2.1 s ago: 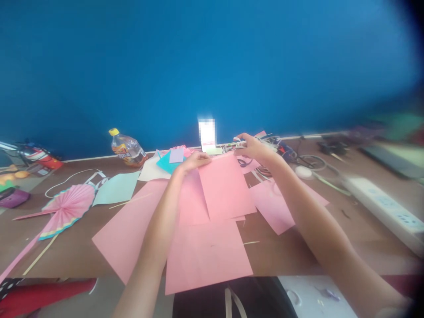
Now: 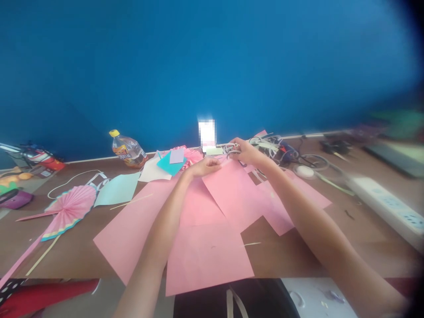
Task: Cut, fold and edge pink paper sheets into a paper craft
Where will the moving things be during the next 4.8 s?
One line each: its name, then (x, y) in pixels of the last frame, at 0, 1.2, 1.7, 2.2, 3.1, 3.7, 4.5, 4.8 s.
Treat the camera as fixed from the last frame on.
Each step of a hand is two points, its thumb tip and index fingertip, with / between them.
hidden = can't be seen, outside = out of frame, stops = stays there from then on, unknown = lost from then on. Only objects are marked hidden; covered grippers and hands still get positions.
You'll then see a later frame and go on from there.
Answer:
pink paper sheet with taped edge: (234, 193) (232, 186) (232, 184) (225, 180) (224, 191) stops
left hand: (223, 167)/(219, 171) (211, 167)/(218, 161) (211, 164)/(214, 166) unknown
right hand: (230, 156)/(229, 148) (236, 152)/(235, 141) (237, 151)/(238, 141) (239, 147)/(240, 142) (225, 159)/(216, 158) (222, 164)/(213, 164) (220, 165)/(209, 160) (218, 166)/(210, 156)

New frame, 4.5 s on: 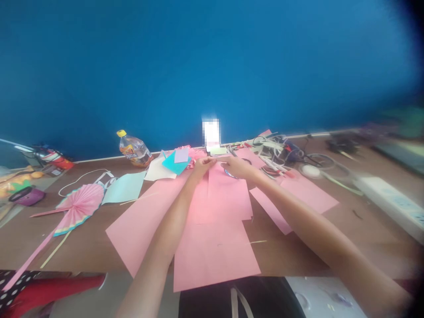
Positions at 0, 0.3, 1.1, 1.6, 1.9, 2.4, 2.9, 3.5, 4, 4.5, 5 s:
left hand: (215, 161)/(217, 160) (215, 161)/(215, 161) (215, 161)/(218, 163) (214, 162)/(215, 163) (215, 161)/(215, 163) (224, 172)/(219, 168) (222, 173)/(215, 170) (216, 172)/(217, 161) (223, 164)/(225, 161) (220, 160)/(222, 163) (220, 161)/(221, 165)
right hand: (224, 164)/(214, 160) (223, 166)/(214, 156) (220, 160)/(216, 150) (229, 159)/(228, 165) (229, 162)/(227, 167) (235, 154)/(235, 159) (234, 157)/(234, 162) (230, 163)/(229, 167) (229, 161)/(228, 163) stops

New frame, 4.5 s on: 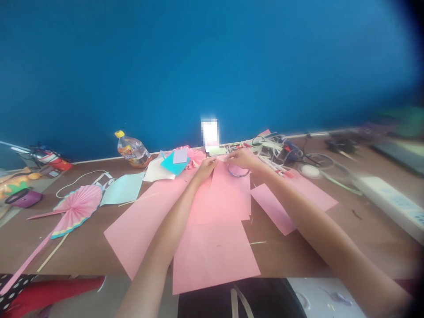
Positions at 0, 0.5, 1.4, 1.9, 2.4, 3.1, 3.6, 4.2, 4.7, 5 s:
pink paper sheet with taped edge: (231, 191) (231, 191) (231, 190) (231, 191) (231, 190) (231, 191) (232, 188) (229, 183) (229, 181) (232, 180)
left hand: (219, 161)/(221, 164) (219, 162)/(220, 166) (219, 162)/(218, 168) (219, 162)/(218, 168) (219, 162)/(217, 169) (219, 161)/(214, 169) (219, 161)/(216, 168) (212, 160)/(208, 166) (210, 160)/(205, 167) (213, 160)/(209, 168)

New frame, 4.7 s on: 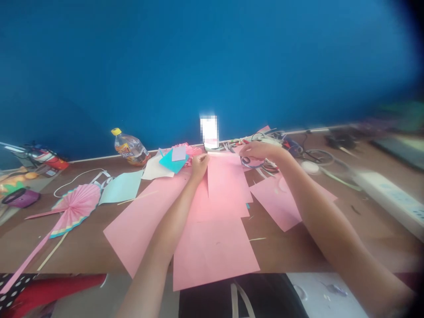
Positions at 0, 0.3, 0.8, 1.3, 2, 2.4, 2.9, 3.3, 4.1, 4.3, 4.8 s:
pink paper sheet with taped edge: (228, 178) (231, 177) (231, 177) (229, 175) (235, 176) (235, 175) (237, 179) stops
left hand: (209, 157)/(204, 164) (212, 158)/(208, 165) (211, 155)/(213, 153) (209, 154)/(211, 153) (217, 157)/(219, 155) stops

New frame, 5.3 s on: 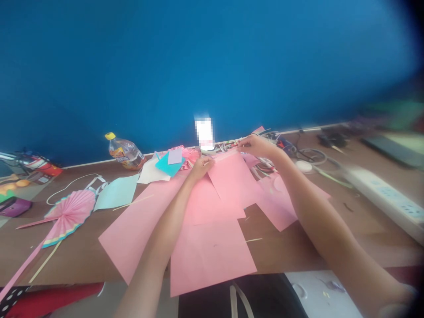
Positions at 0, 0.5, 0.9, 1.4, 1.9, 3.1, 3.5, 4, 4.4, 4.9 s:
pink paper sheet with taped edge: (234, 181) (236, 186) (236, 189) (236, 191) (233, 195) (222, 199) (221, 200) (224, 201) (225, 207) (231, 203)
left hand: (215, 162)/(215, 165) (222, 167)/(213, 171) (220, 174)/(219, 175) (225, 170)/(216, 173) (222, 175)/(220, 174) (223, 166)/(220, 170) (222, 167)/(218, 171) (220, 165)/(218, 168) stops
right hand: (239, 149)/(241, 153) (234, 153)/(234, 155) (236, 155)/(237, 157) (232, 158)/(234, 161) (234, 162)/(233, 164) (226, 165)/(225, 166) (228, 166)/(225, 168) (227, 165)/(223, 167) (227, 163)/(224, 163) (236, 148)/(228, 152)

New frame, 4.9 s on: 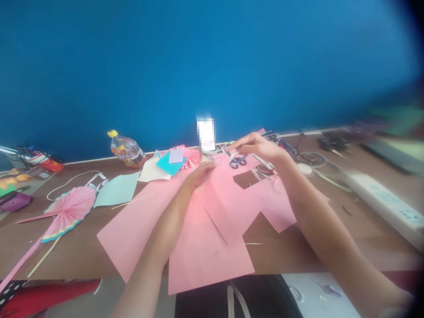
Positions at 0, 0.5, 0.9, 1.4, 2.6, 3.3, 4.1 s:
pink paper sheet with taped edge: (231, 203) (232, 201) (234, 200) (236, 198) (241, 187) (244, 181) (250, 177)
right hand: (237, 149)/(229, 152) (233, 148)/(229, 147) (236, 151)/(230, 150) (234, 157)/(233, 156) (227, 158)/(231, 162) (232, 150)/(234, 154) (245, 144)/(246, 147)

